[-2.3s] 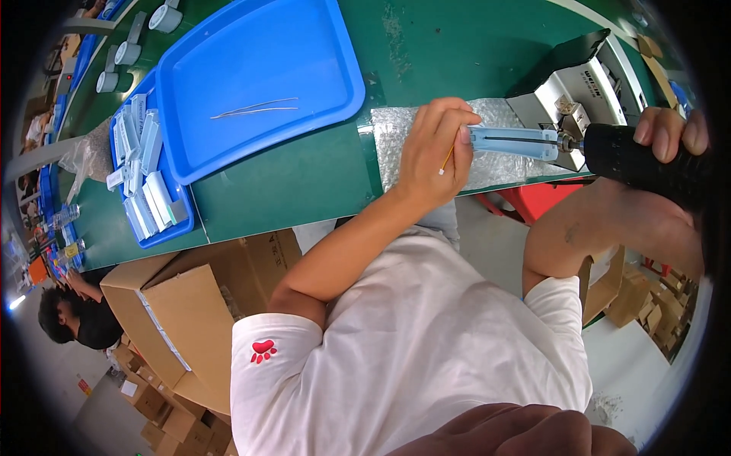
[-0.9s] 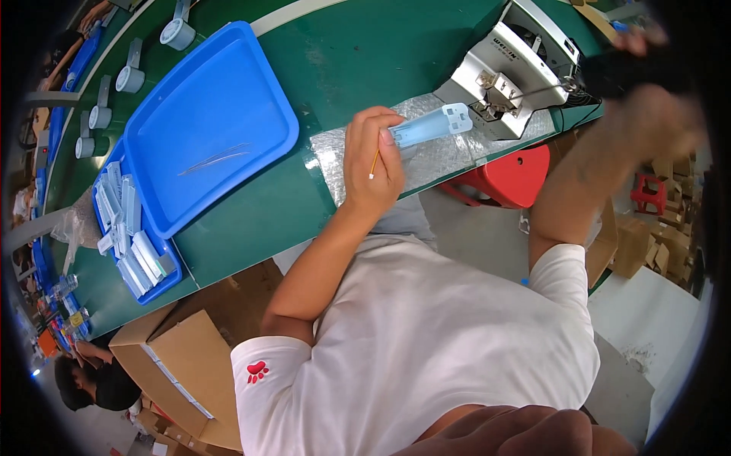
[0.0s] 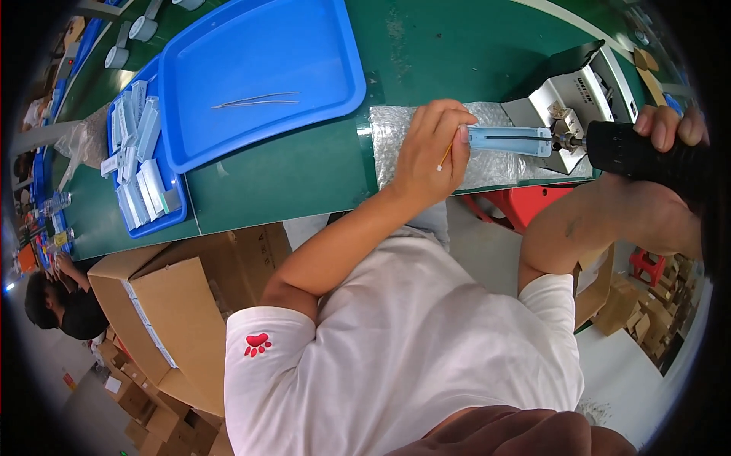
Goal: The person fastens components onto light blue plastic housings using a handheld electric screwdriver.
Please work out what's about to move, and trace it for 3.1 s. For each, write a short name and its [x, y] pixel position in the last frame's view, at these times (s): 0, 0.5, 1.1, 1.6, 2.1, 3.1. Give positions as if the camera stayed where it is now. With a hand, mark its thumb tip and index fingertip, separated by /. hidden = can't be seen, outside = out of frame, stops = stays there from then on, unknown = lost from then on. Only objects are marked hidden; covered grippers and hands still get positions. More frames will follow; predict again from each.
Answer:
black electric screwdriver: [640, 152] [625, 154] [690, 186] [668, 128] [657, 178] [621, 134]
light blue plastic housing: [503, 139] [501, 143] [488, 100] outside hidden hidden
light blue plastic housing: outside outside outside outside outside [495, 133]
left hand: [460, 125]/[470, 121] [458, 128]/[472, 124] [439, 86]/[450, 84] outside outside [456, 127]/[468, 124]

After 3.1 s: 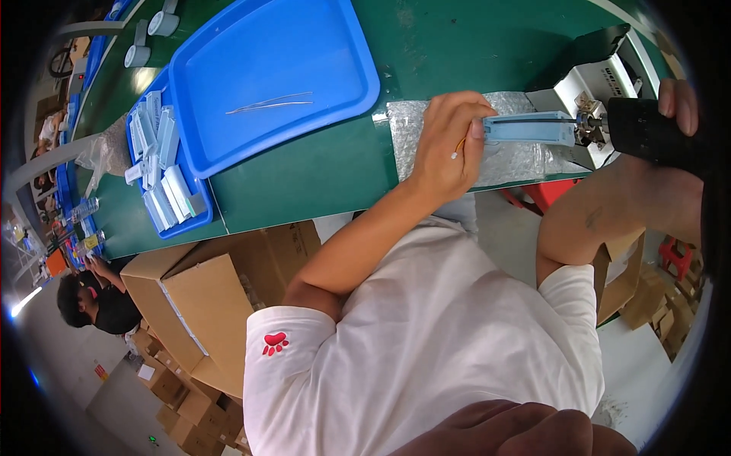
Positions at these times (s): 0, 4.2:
light blue plastic housing: [520, 129] [529, 143]
left hand: [478, 121]/[491, 118] [485, 135]/[498, 122]

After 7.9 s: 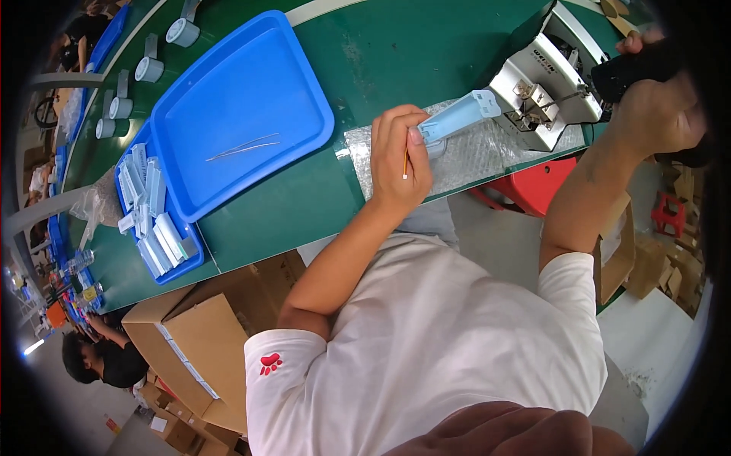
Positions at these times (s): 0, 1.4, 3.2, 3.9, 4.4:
black electric screwdriver: [635, 71] [588, 109] [630, 114] [583, 111] [606, 51]
light blue plastic housing: [451, 119] [462, 129] [457, 126] [468, 134] [455, 100]
left hand: [412, 127]/[424, 120] [417, 131]/[432, 127] [418, 132]/[427, 124] [425, 135]/[435, 127] [408, 99]/[416, 95]

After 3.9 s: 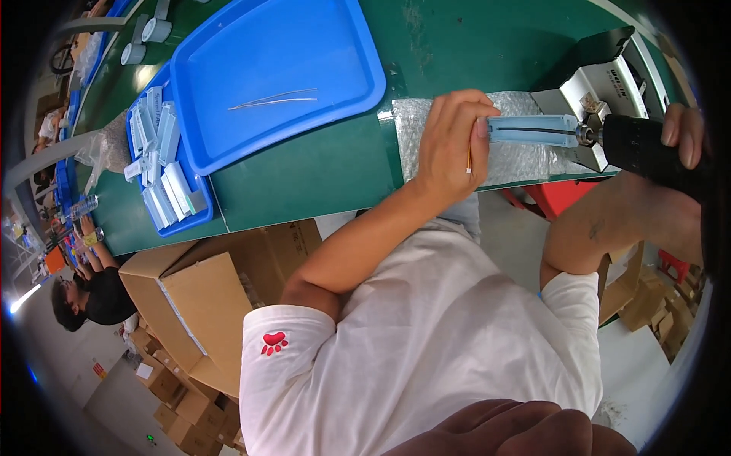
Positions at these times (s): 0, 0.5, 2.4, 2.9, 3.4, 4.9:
black electric screwdriver: [649, 148] [683, 103] [657, 138] [653, 142] [648, 147] hidden
light blue plastic housing: [525, 130] [519, 91] hidden hidden hidden hidden
light blue plastic housing: outside outside [538, 118] [529, 116] [536, 126] [516, 109]
left hand: [480, 119]/[492, 114] [470, 77]/[478, 75] [486, 101]/[499, 107] [480, 102]/[495, 108] [495, 113]/[500, 112] [479, 103]/[492, 107]

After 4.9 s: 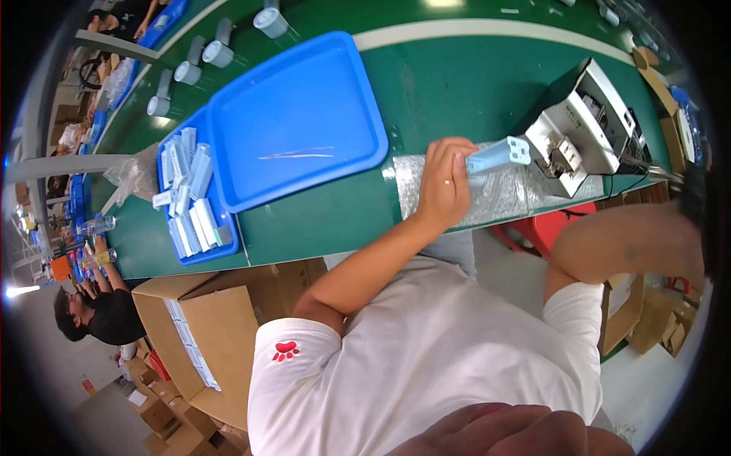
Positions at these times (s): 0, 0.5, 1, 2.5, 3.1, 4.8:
black electric screwdriver: hidden hidden [636, 192] [653, 138] [606, 166] [639, 206]
light blue plastic housing: [491, 157] [490, 158] [502, 166] [496, 160] [507, 168] [507, 169]

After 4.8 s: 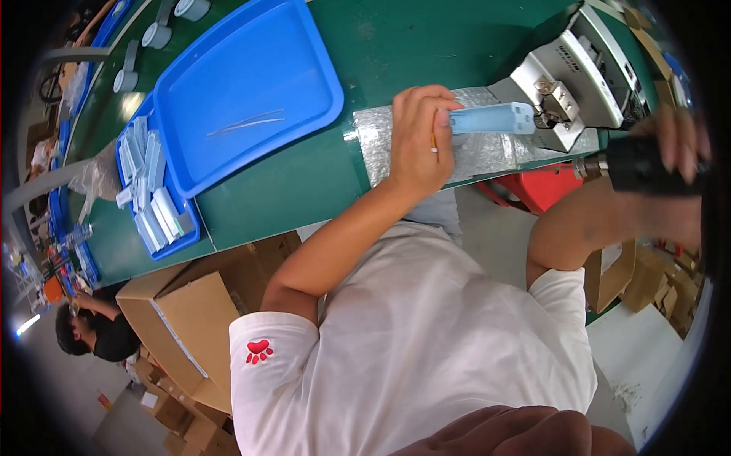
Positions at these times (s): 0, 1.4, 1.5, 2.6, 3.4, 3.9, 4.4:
black electric screwdriver: [649, 164] hidden [694, 140] [644, 156] [602, 106] [669, 128] [649, 150]
light blue plastic housing: [485, 119] outside outside hidden hidden hidden hidden
light blue plastic housing: outside outside outside [463, 90] [470, 106] [479, 102] [485, 114]
left hand: [447, 110]/[456, 110] outside outside [415, 98]/[425, 93] [437, 112]/[446, 104] [433, 107]/[445, 99] [437, 109]/[453, 104]

